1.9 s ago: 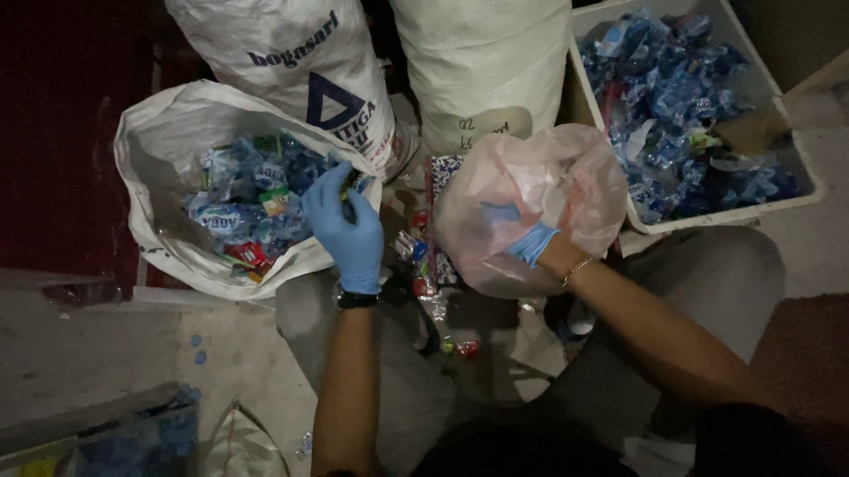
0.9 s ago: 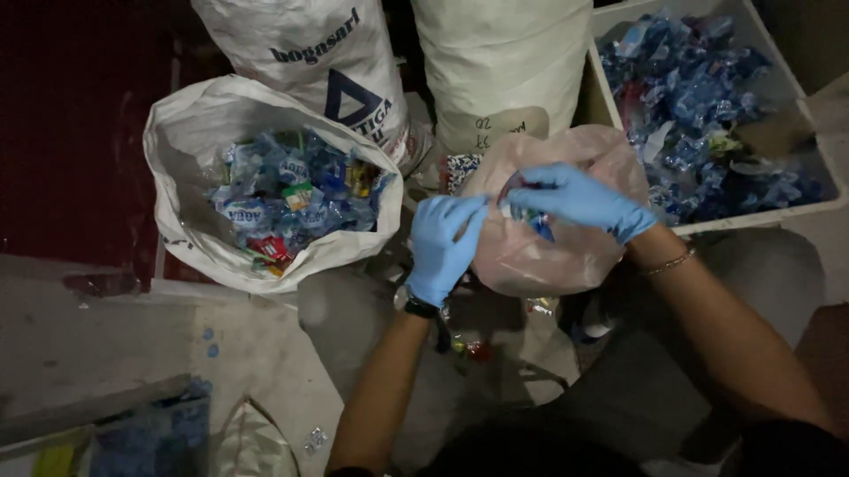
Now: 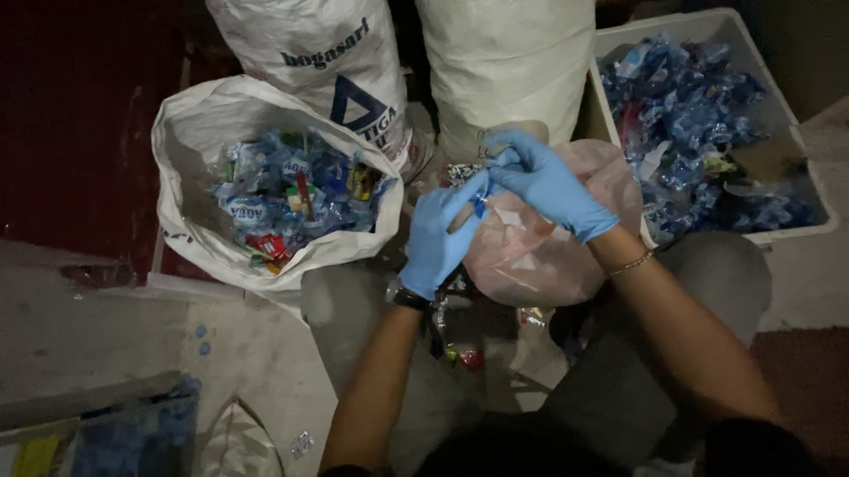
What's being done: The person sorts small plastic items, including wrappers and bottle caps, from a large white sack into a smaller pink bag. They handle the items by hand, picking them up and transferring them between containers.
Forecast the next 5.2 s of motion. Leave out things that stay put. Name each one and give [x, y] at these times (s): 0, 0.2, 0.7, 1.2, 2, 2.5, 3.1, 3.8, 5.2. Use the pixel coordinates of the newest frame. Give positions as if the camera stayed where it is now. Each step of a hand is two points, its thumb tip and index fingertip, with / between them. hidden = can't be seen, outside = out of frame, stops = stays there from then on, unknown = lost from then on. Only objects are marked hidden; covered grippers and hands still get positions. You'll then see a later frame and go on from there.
small blue plastic bottle label: [486, 186] [479, 183] [276, 168] hidden hidden hidden hidden hidden hidden
long crumpled blue Aqua label: hidden hidden hidden hidden hidden [689, 132] [562, 215] [510, 209] [532, 165]
left hand: [478, 200]/[465, 179] [480, 202]/[483, 190] [294, 176]/[284, 177] [451, 201]/[467, 179] [484, 209]/[497, 197] [485, 220]/[499, 198] [515, 227]/[506, 181] [485, 204]/[482, 192] [521, 211]/[510, 185]
right hand: [494, 171]/[486, 141] [490, 175]/[492, 163] [548, 133]/[541, 133] [677, 159]/[679, 154] [660, 191]/[664, 194] [699, 135]/[686, 127] [563, 206]/[556, 217] [544, 183]/[537, 181] [532, 177]/[529, 146]

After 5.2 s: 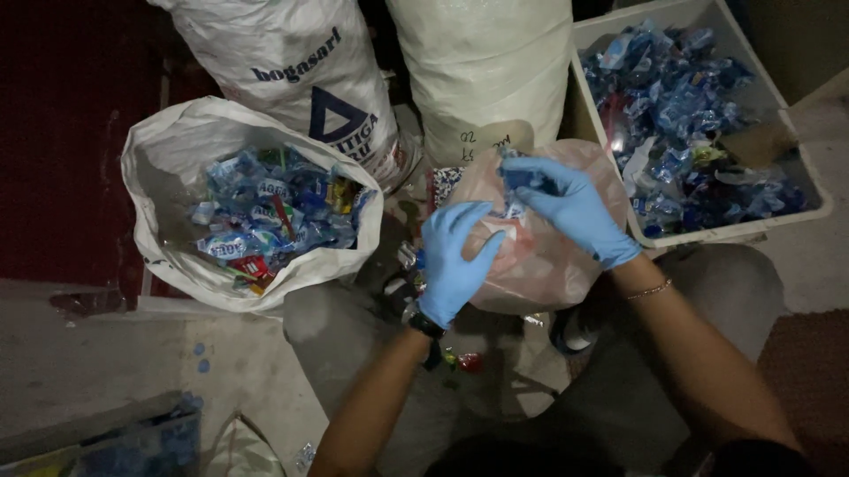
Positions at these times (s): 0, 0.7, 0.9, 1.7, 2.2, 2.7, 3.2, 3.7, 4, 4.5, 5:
long crumpled blue Aqua label: [515, 183] [372, 174] [229, 201] hidden hidden hidden hidden hidden hidden hidden hidden
blue and white Aqua label: hidden hidden hidden hidden hidden [601, 134] [517, 188] [516, 210] [513, 209] [508, 206] [492, 212]
left hand: [504, 232]/[491, 206] [359, 188]/[355, 186] [251, 202]/[239, 207] [444, 216]/[458, 200] [445, 218]/[460, 203] [476, 220]/[481, 191] [508, 241]/[477, 183] [495, 239]/[492, 229] [512, 246]/[500, 221] [508, 243]/[499, 233] [500, 231]/[494, 220]
right hand: [515, 195]/[510, 163] [544, 159]/[535, 134] [586, 132]/[576, 118] [651, 187]/[653, 183] [653, 163]/[656, 164] [602, 134]/[604, 109] [521, 195]/[520, 170] [512, 193]/[512, 172] [510, 196]/[507, 177] [510, 193]/[506, 174] [487, 204]/[493, 160]

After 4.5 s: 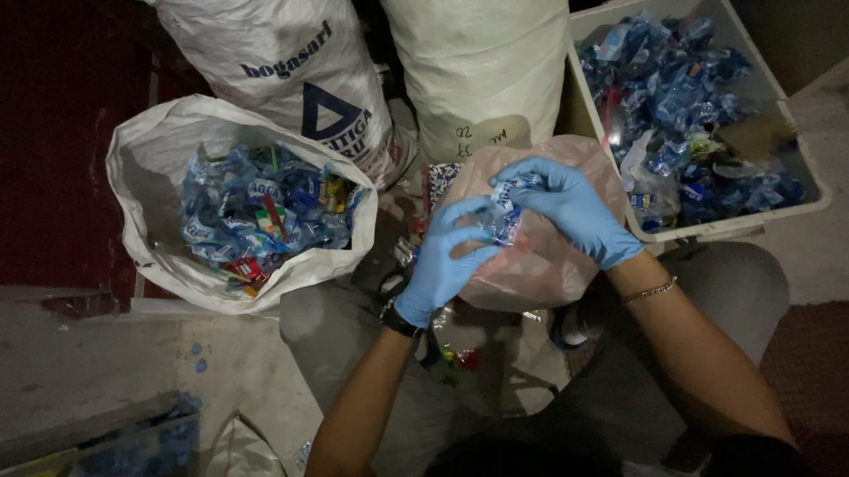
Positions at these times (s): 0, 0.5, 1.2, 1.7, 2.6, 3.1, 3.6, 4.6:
blue and white Aqua label: [505, 209] [489, 217] [468, 215] [466, 221] [462, 220] [466, 210] [467, 210] [474, 214]
left hand: [506, 247]/[496, 238] [497, 236]/[491, 225] [466, 214]/[465, 205] [453, 212]/[453, 197] [448, 208]/[439, 202] [444, 208]/[438, 202] [467, 220]/[459, 210] [469, 217]/[462, 206]
right hand: [507, 196]/[503, 176] [484, 208]/[490, 163] [479, 220]/[479, 211] [478, 220]/[475, 216] [472, 228]/[474, 234] [478, 219]/[477, 215] [477, 218]/[476, 205] [485, 208]/[476, 187]

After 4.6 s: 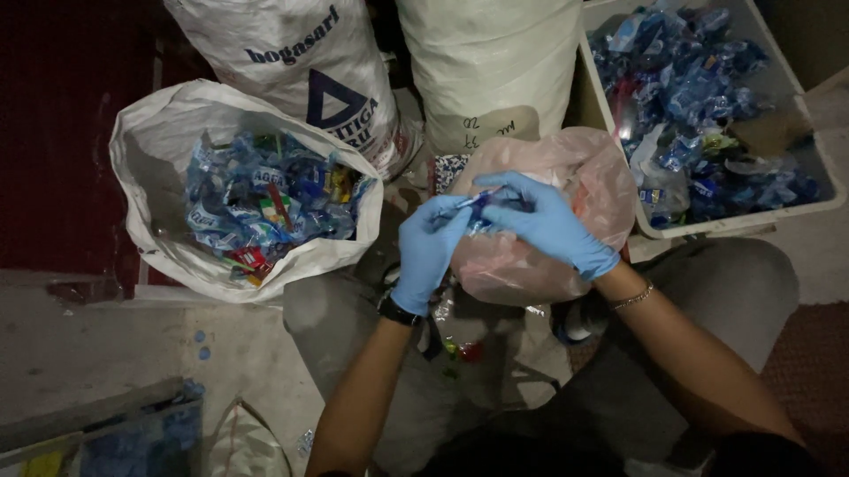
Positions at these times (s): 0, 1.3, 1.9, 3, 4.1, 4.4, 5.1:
left hand: [475, 211]/[468, 200] [486, 220]/[478, 202] [470, 218]/[467, 205] [479, 218]/[477, 209] [474, 225]/[475, 228] [479, 226]/[476, 227] [473, 219]/[472, 215]
right hand: [492, 202]/[482, 181] [490, 208]/[490, 197] [487, 217]/[483, 206] [487, 215]/[487, 219] [487, 226]/[495, 228] [490, 227]/[495, 225] [492, 222]/[498, 221]

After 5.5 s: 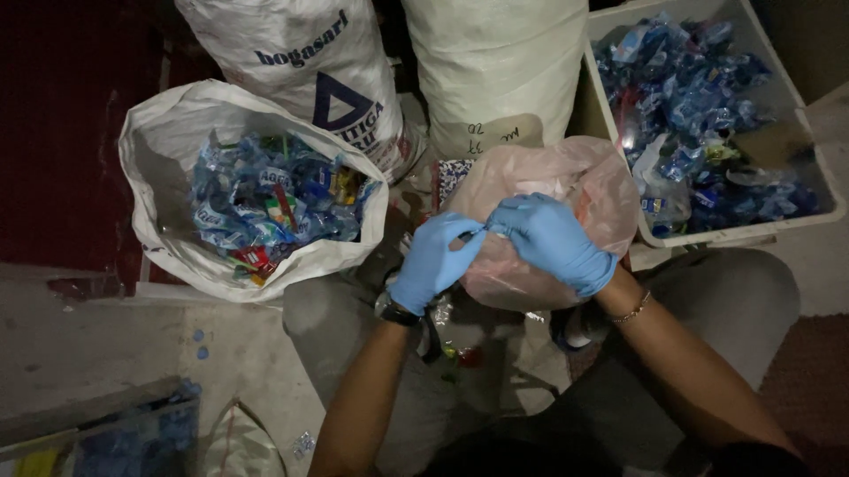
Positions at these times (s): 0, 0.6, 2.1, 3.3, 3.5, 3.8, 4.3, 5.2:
left hand: [483, 231]/[481, 230] [480, 230]/[476, 222] [484, 229]/[480, 222] [478, 223]/[477, 211] stops
right hand: [497, 227]/[508, 233] [493, 228]/[500, 228] stops

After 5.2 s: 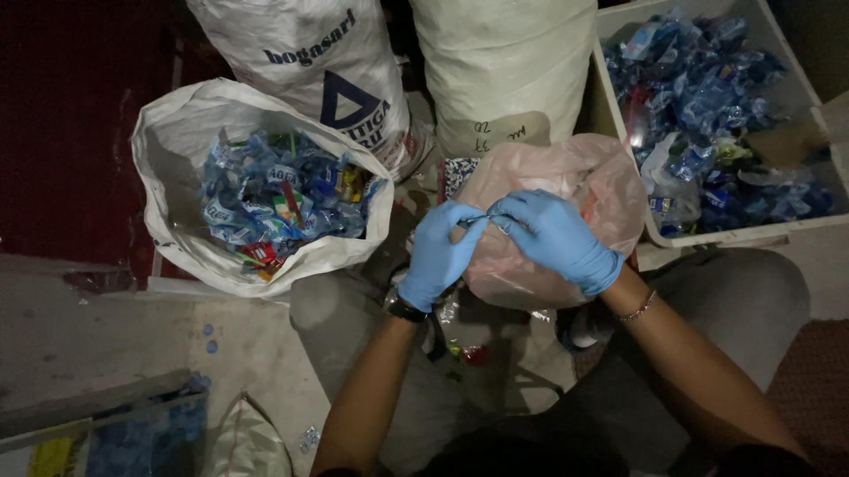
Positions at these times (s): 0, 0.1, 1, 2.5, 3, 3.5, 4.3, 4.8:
blue and white Aqua label: [488, 217] [488, 216] [406, 190] hidden hidden hidden hidden hidden
clear and blue plastic label strip: hidden hidden hidden hidden [685, 182] [572, 144] [257, 169] hidden
left hand: [485, 217]/[477, 211] [486, 219]/[479, 211] [413, 186]/[411, 180] [476, 213]/[487, 202] [479, 215]/[492, 205] [511, 234]/[503, 186] [286, 194]/[242, 175] [308, 192]/[266, 168]
right hand: [497, 219]/[503, 219] [497, 219]/[503, 218] [523, 197]/[524, 190] [663, 216]/[668, 219] [672, 190]/[670, 190] [597, 161]/[586, 149] [684, 181]/[692, 183] [667, 247]/[679, 253]

